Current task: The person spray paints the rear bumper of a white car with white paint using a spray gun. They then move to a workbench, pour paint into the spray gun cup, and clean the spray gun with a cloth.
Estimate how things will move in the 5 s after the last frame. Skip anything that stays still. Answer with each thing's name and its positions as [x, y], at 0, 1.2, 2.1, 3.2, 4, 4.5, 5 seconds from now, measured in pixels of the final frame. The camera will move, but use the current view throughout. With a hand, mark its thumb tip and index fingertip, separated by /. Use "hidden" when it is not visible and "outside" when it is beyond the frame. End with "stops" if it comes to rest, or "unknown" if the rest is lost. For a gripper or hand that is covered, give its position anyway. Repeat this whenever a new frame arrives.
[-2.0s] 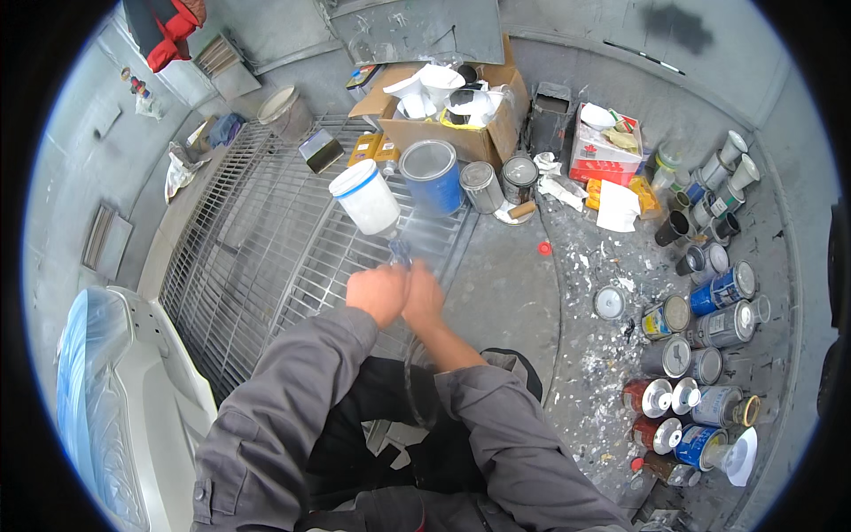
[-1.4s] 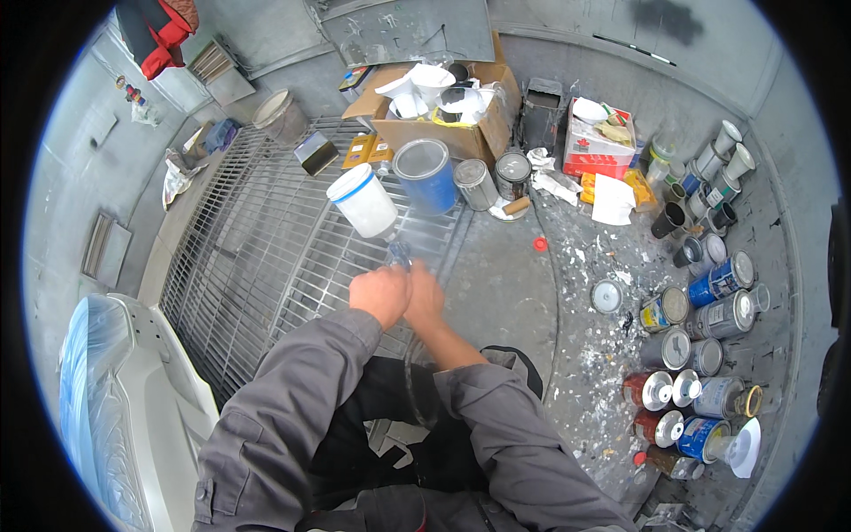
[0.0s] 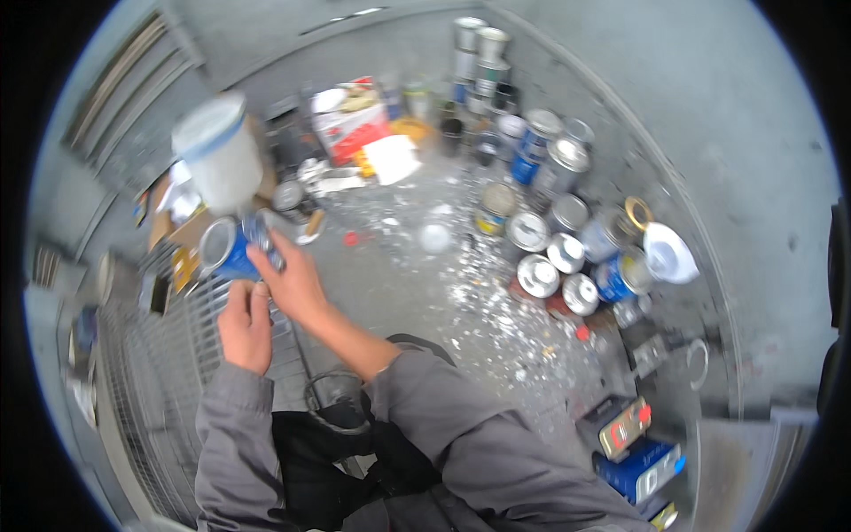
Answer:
spray gun with white cup: [245, 206] [589, 375] [491, 343] [523, 441] [539, 466] stops
left hand: [265, 296]/[263, 303] [549, 390]/[550, 385] [489, 372]/[483, 369] [500, 424]/[506, 422] [506, 429]/[518, 432] stops
right hand: [260, 263]/[273, 242] [587, 496]/[603, 490] outside outside outside [579, 519]/[560, 531] [578, 527]/outside

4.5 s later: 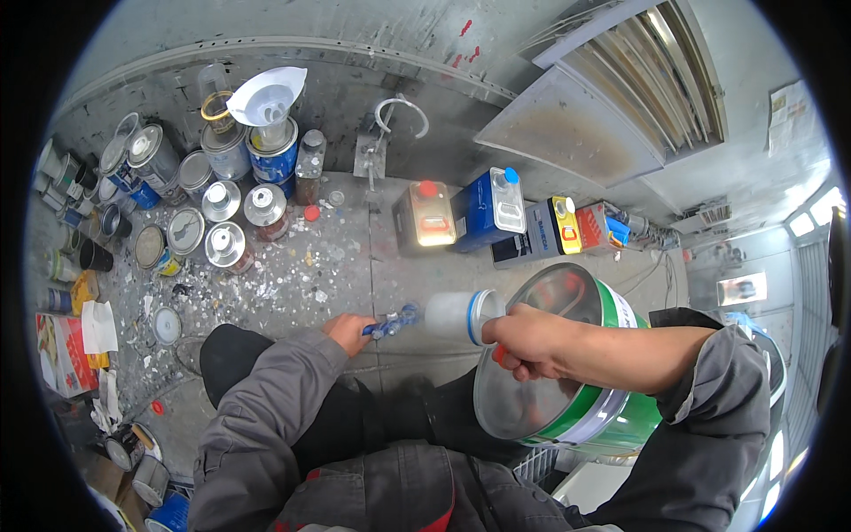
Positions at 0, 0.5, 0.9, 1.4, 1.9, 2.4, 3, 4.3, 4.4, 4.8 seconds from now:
spray gun with white cup: [425, 317] [425, 315] [445, 312] [412, 281] [383, 276] [368, 253] [268, 274] [111, 467] [122, 483] [161, 530]
green metal drum with red handle: [572, 362] [571, 356] [595, 349] [585, 299] [573, 274] [592, 273] stops
left hand: [373, 333]/[375, 329] [373, 333]/[377, 328] [401, 338]/[399, 329] [390, 323]/[384, 321] [378, 328]/[371, 322] [370, 324]/[361, 315] [224, 334]/[218, 308] unknown
right hand: [486, 332]/[494, 352] [496, 338]/[508, 355] [588, 340]/[582, 343] [628, 290]/[630, 294] [609, 253]/[608, 259] [463, 308]/[467, 257] [253, 331]/[260, 309] [135, 461]/[118, 447] [143, 470]/[126, 460] [176, 506]/[156, 500]

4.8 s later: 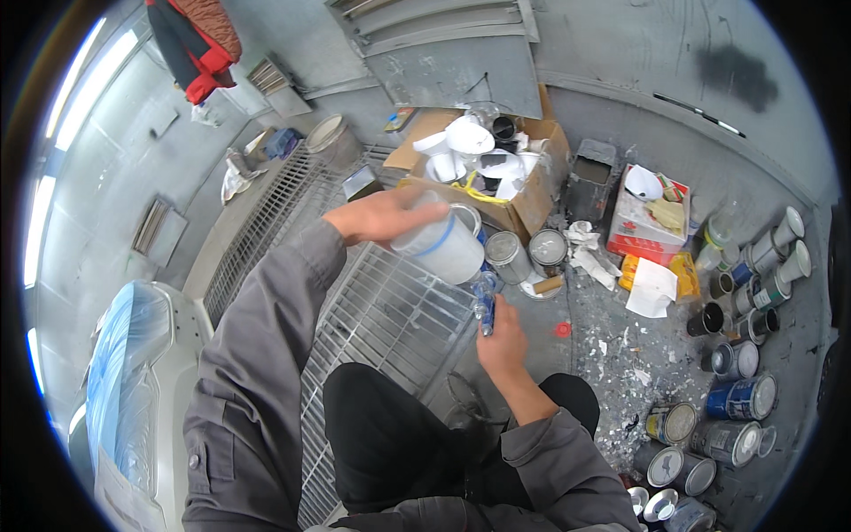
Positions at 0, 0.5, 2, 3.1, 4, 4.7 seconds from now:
spray gun with white cup: [468, 267] [409, 304] [409, 331] [433, 256] [447, 245] [446, 258]
round translucent cup lid: [420, 221] [360, 274] [340, 309] [405, 224] [415, 214] [414, 226]
left hand: [449, 205]/[425, 197] [385, 297]/[388, 236] [321, 308]/[315, 304] [443, 436]/[452, 420] [439, 427]/[435, 422] [432, 436]/[431, 426]
right hand: [482, 322]/[497, 294] [430, 343]/[435, 317] [441, 362]/[439, 338] [445, 291]/[453, 294] [461, 288]/[472, 285] [458, 295]/[470, 294]

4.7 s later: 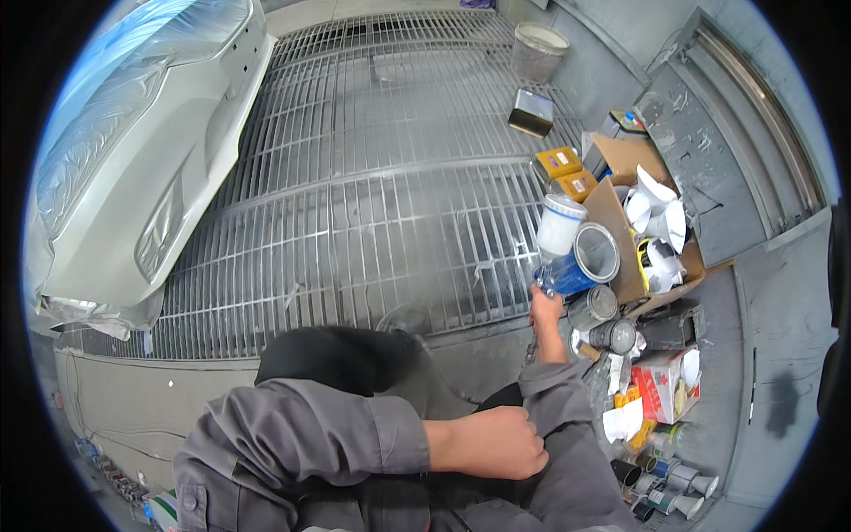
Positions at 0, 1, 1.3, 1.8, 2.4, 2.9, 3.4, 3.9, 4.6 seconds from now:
spray gun with white cup: [553, 253] [553, 255] [561, 257] [552, 253] [564, 256] [556, 254] [556, 254] [539, 247] [529, 254]
round translucent cup lid: [565, 207] [563, 210] [578, 212] [566, 209] [583, 214] [570, 209] [568, 209] [546, 201] [527, 209]
left hand: [519, 457]/[525, 448] [527, 468]/[535, 458] [526, 467]/[542, 457] [530, 466]/[549, 456] [535, 467]/[550, 457] [536, 466]/[543, 459] [537, 473]/[539, 464] [525, 471]/[540, 460] [525, 447]/[556, 438]

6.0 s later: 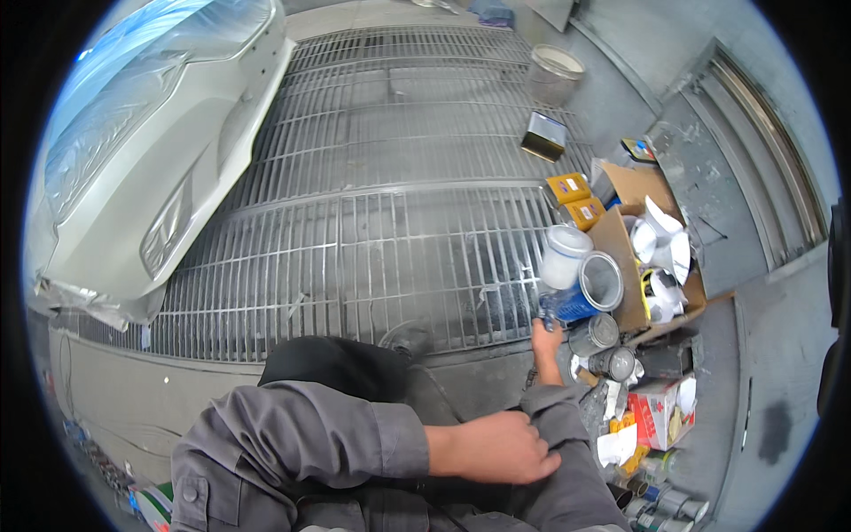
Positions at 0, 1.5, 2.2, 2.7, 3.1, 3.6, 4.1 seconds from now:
spray gun with white cup: [556, 282] [558, 282] [550, 390] [611, 393] [628, 394] [636, 466] [670, 442]
round translucent cup lid: [569, 239] [576, 237] [640, 444] [687, 421] [702, 406] [698, 319] [431, 260]
left hand: [524, 463]/[552, 455] [529, 465]/[554, 456] [587, 459]/[654, 450] [687, 429]/[706, 417] [687, 433]/[714, 390] [706, 320]/[714, 304] [447, 260]/[430, 244]
right hand: [538, 319]/[539, 322] [537, 319]/[546, 319] [541, 406]/[564, 385] [584, 415]/[606, 404] [602, 425]/[621, 420] [609, 470]/[629, 470] [631, 456]/[650, 459]

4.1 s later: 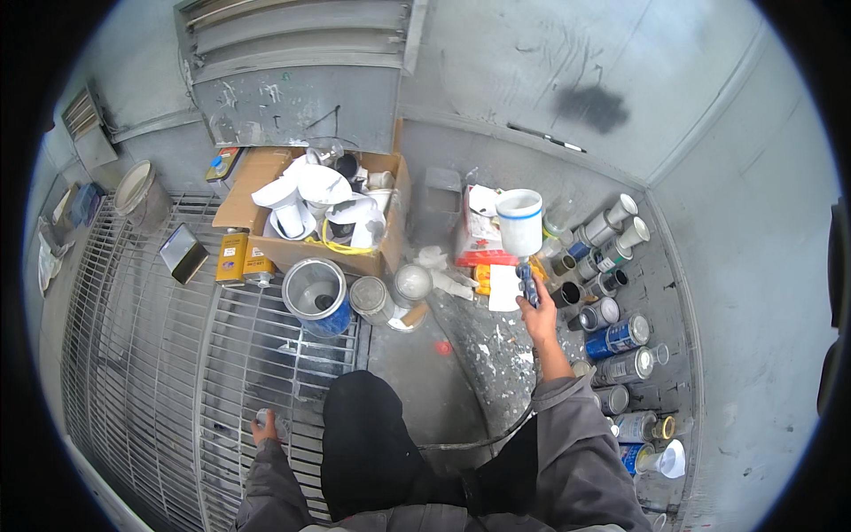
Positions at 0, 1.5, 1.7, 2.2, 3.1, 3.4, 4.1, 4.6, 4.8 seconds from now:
spray gun with white cup: [524, 250] [556, 179] [687, 245] outside [571, 496] [517, 511] outside outside outside
round translucent cup lid: [266, 422] [284, 371] [368, 329] [468, 372] [478, 384] stops
left hand: [268, 408]/[252, 413] [299, 380]/[271, 355] [377, 348]/[362, 304] [444, 379]/[480, 366] [543, 502]/[542, 505] [516, 511]/[525, 507] [504, 516]/[506, 524] stops
right hand: [518, 300]/[532, 276] [567, 230]/[573, 207] [655, 302]/[664, 294] outside unknown

